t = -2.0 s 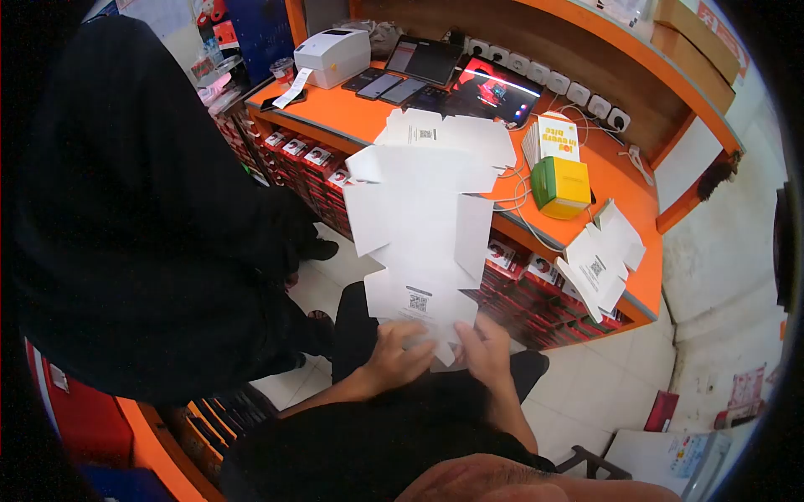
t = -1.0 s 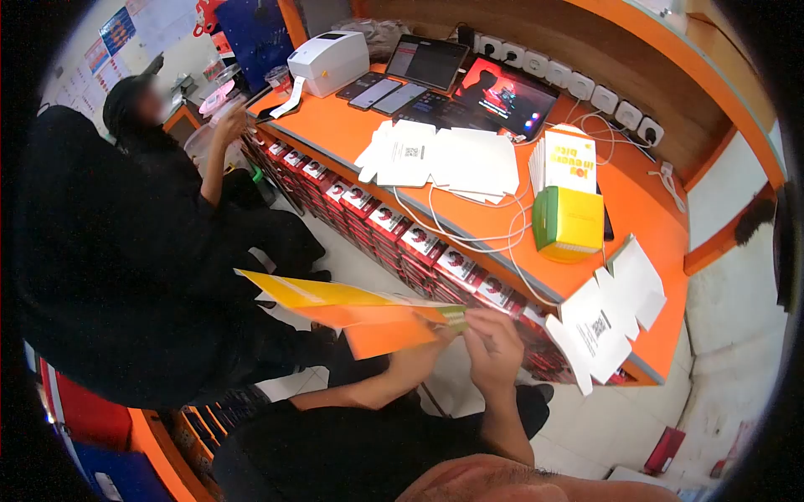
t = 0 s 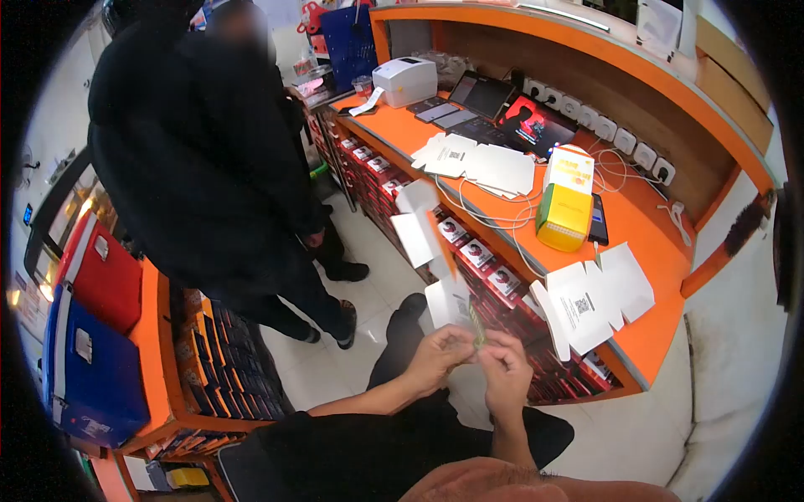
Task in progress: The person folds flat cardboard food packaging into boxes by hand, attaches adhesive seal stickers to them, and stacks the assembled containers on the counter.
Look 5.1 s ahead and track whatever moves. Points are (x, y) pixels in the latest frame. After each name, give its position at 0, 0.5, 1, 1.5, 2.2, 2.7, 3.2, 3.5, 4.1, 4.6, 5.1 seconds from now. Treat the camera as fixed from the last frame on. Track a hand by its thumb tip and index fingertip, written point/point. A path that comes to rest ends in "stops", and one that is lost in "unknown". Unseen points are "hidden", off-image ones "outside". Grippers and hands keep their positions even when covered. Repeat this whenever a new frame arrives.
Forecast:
printed cardboard food box blank: (440, 264) (400, 299) (429, 296) (508, 330) (483, 324) (443, 361) (454, 353) (449, 358) (469, 352) (498, 338) (482, 344)
left hand: (468, 346)/(471, 341) (449, 358)/(454, 349) (460, 368)/(464, 360) (462, 387)/(473, 378) (472, 367)/(469, 362) (464, 376)/(465, 375) (467, 377)/(468, 377) (465, 377)/(466, 375) (481, 369)/(484, 370) (502, 352)/(503, 352) (484, 362)/(485, 354)
right hand: (480, 355)/(480, 351) (463, 368)/(466, 362) (467, 374)/(475, 368) (507, 366)/(526, 348) (506, 364)/(506, 358) (475, 377)/(477, 370) (479, 374)/(479, 373) (475, 373)/(474, 373) (492, 370)/(490, 367) (516, 353)/(518, 350) (493, 367)/(497, 363)

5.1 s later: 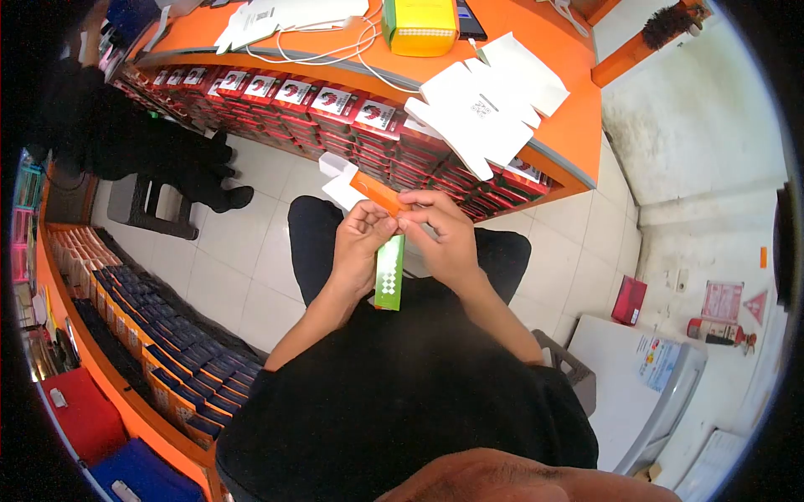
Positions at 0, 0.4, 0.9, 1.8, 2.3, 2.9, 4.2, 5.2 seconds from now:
printed cardboard food box blank: (377, 201) (372, 208) (379, 219) (381, 210) (367, 227) (378, 249) (377, 247) (338, 162)
left hand: (390, 220)/(387, 210) (384, 227)/(385, 209) (395, 235)/(386, 224) (397, 235)/(380, 202) (362, 213)/(367, 200) (385, 218)/(377, 211) (388, 220)/(384, 212) (375, 232)/(377, 227)
right hand: (403, 224)/(406, 216) (403, 238)/(399, 222) (412, 235)/(413, 229) (397, 243)/(404, 194) (391, 236)/(382, 210) (403, 214)/(402, 205) (403, 224)/(401, 214) (429, 203)/(423, 186)

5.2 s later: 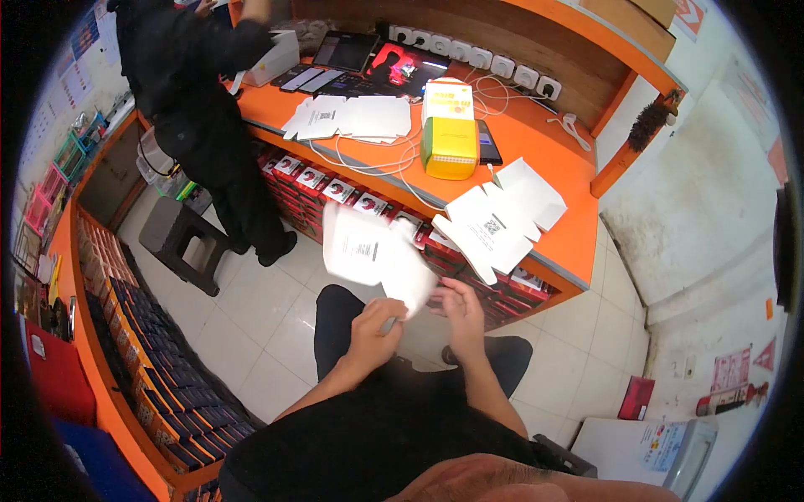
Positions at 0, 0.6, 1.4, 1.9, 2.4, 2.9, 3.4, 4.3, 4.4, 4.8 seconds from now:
printed cardboard food box blank: (377, 257) (392, 288) (360, 294) (368, 294) (371, 294) (368, 294) (346, 305) (285, 232) (239, 205) (118, 206)
left hand: (398, 318)/(401, 313) (365, 326)/(368, 326) (396, 312)/(392, 313) (402, 316)/(401, 315) (399, 315)/(401, 314) (398, 317)/(398, 314) (380, 328)/(380, 322) (317, 249)/(313, 237) (266, 218)/(263, 207) (148, 182)/(156, 180)
right hand: (444, 299)/(441, 285) (433, 312)/(427, 308) (418, 315)/(416, 309) (416, 313)/(414, 311) (417, 313)/(415, 309) (410, 318)/(409, 315) (394, 332)/(396, 326) (317, 240)/(322, 220) (267, 205)/(272, 185) (138, 172)/(128, 160)

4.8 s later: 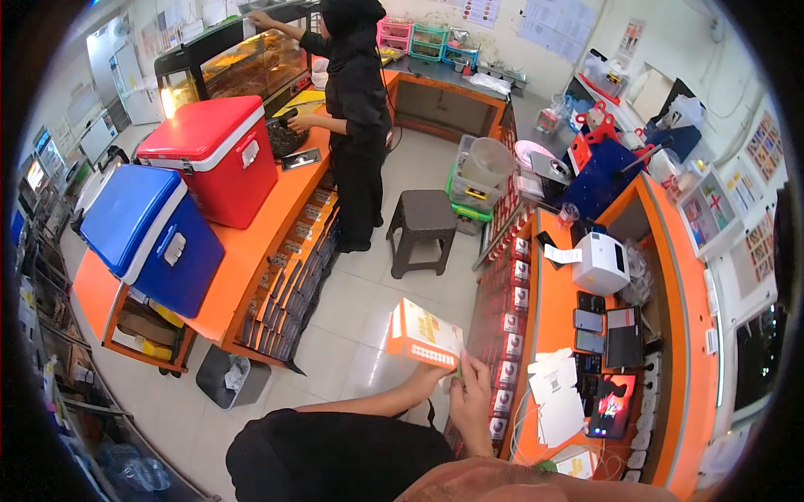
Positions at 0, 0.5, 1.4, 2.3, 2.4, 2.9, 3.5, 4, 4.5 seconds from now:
printed cardboard food box blank: (427, 339) (437, 369) (465, 386) (460, 387) (459, 381) (457, 381) (473, 393) (480, 380) (489, 379)
left hand: (455, 364)/(459, 355) (473, 377)/(471, 364) (473, 382)/(479, 365) (485, 400)/(485, 390) (485, 402)/(485, 394) (469, 399)/(469, 394) (475, 377)/(472, 373) (500, 393)/(502, 388) (501, 396)/(502, 391)
right hand: (457, 380)/(463, 356) (491, 382)/(495, 378) (510, 397)/(512, 393) (492, 401)/(507, 390) (486, 400)/(502, 389) (478, 411)/(496, 389) (499, 394)/(500, 385) (509, 399)/(516, 392) (508, 402)/(518, 393)

